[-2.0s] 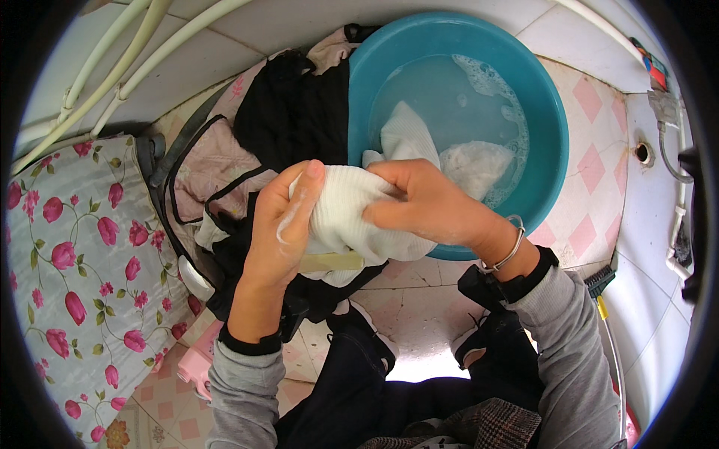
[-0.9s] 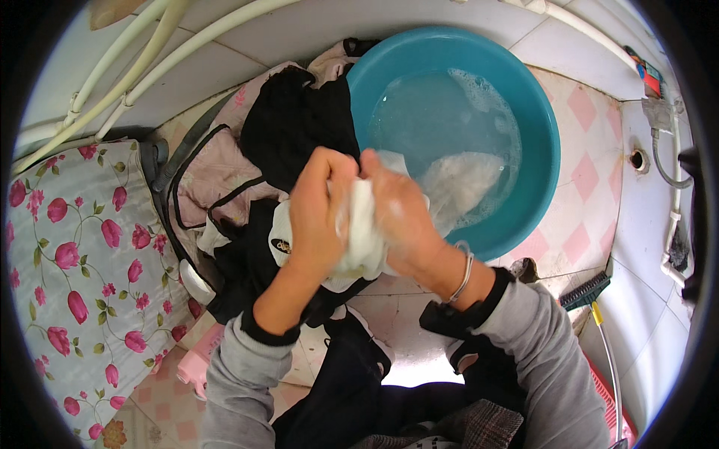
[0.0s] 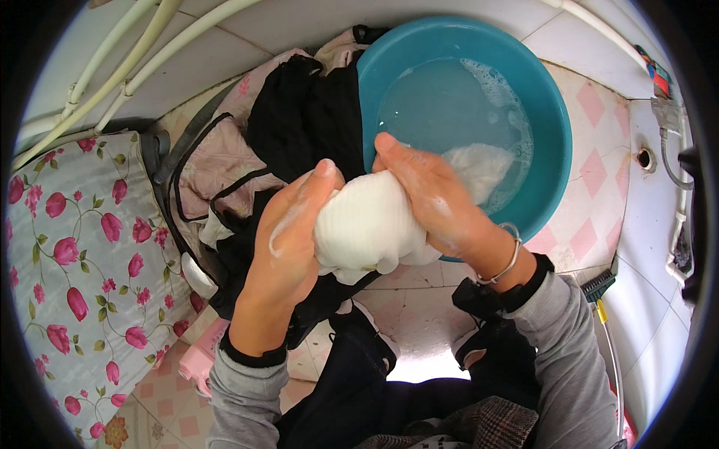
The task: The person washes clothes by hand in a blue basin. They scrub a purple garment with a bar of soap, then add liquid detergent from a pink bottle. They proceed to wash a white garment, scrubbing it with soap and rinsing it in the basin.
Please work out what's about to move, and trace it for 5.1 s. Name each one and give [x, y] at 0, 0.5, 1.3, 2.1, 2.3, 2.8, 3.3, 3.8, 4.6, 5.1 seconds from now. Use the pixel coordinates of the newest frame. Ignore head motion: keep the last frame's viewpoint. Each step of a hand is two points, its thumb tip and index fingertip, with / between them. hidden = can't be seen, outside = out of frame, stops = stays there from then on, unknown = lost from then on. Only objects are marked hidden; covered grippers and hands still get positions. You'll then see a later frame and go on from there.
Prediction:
white ribbed garment: [368, 222] [342, 216] [379, 228] [386, 224] [381, 232] [374, 252] [345, 219] [351, 220] [279, 197] [339, 161]
yellow bar of soap: [317, 275] [317, 275] [317, 275] [317, 275] [317, 275] [317, 275] [317, 275] [324, 243] [423, 115] [556, 45]
left hand: [321, 162]/[340, 202] [213, 184]/[232, 199] [328, 239]/[328, 212] [204, 205]/[222, 222] [187, 188]/[224, 228] [333, 217]/[339, 218] [276, 135]/[305, 140] [233, 176]/[267, 164] [57, 93]/[126, 42] [107, 46]/[155, 43]
right hand: [382, 139]/[372, 185] [437, 190]/[427, 164] [442, 255]/[437, 230] [572, 130]/[551, 126] [556, 153]/[538, 160] [394, 220]/[372, 196] [394, 273]/[382, 268] [348, 250]/[342, 232] [387, 177]/[423, 181] [510, 30]/[487, 17]

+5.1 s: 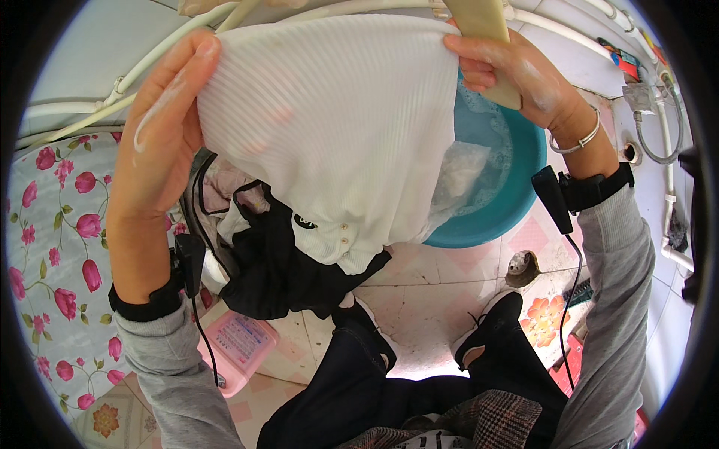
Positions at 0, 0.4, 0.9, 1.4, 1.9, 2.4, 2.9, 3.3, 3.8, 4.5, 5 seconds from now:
white ribbed garment: [337, 135] [347, 201] [354, 207] [349, 202] [363, 190] [355, 198] [351, 193] [342, 196] [344, 199] [344, 219] [367, 200]
yellow bar of soap: [485, 47] [440, 115] [393, 196] [371, 212] [335, 233] [430, 131] [357, 194] [377, 162] [348, 179] [285, 154] [308, 162]
left hand: [203, 45]/[229, 52] [269, 202]/[282, 197] [337, 262]/[345, 248] [322, 255]/[347, 231] [317, 250]/[351, 224] [312, 244]/[349, 217] [328, 235]/[360, 209] [323, 238]/[358, 208] [325, 237]/[354, 209] [325, 244]/[354, 222] [351, 202]/[368, 202]
right hand: [451, 44]/[441, 38] [431, 148]/[429, 141] [399, 231]/[403, 173] [379, 246]/[382, 189] [347, 268]/[337, 203] [433, 145]/[444, 112] [368, 229]/[366, 166] [374, 209]/[386, 148] [348, 230]/[352, 165] [289, 169]/[292, 142] [383, 149]/[365, 182]

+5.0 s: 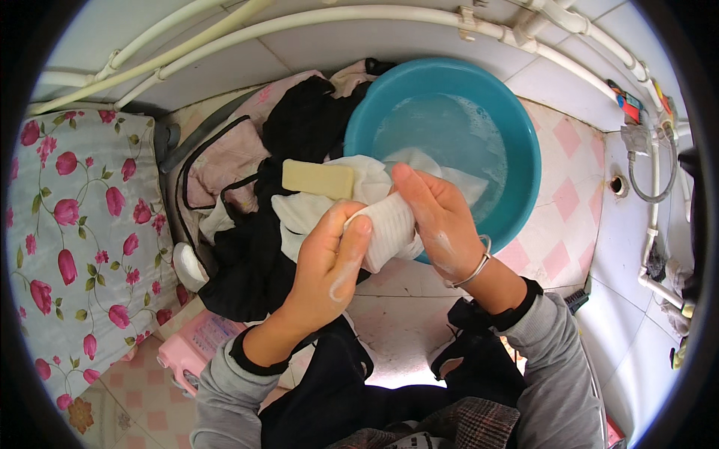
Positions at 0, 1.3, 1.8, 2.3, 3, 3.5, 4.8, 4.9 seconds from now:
white ribbed garment: [376, 219] [383, 211] [386, 213] [383, 219] [370, 230] [371, 218] [365, 158] [370, 100]
left hand: [362, 220]/[376, 220] [342, 134]/[360, 173] [341, 169]/[352, 198] [323, 274]/[293, 250] [280, 285]/[268, 253] [307, 189]/[276, 186] [314, 163]/[331, 108] [266, 106]/[319, 28]
right hand: [400, 169]/[373, 198] [415, 171]/[392, 203] [448, 188]/[433, 201] [456, 246]/[455, 242] [462, 270]/[467, 260] [466, 190]/[471, 198] [444, 236]/[440, 138] [431, 221]/[435, 107]

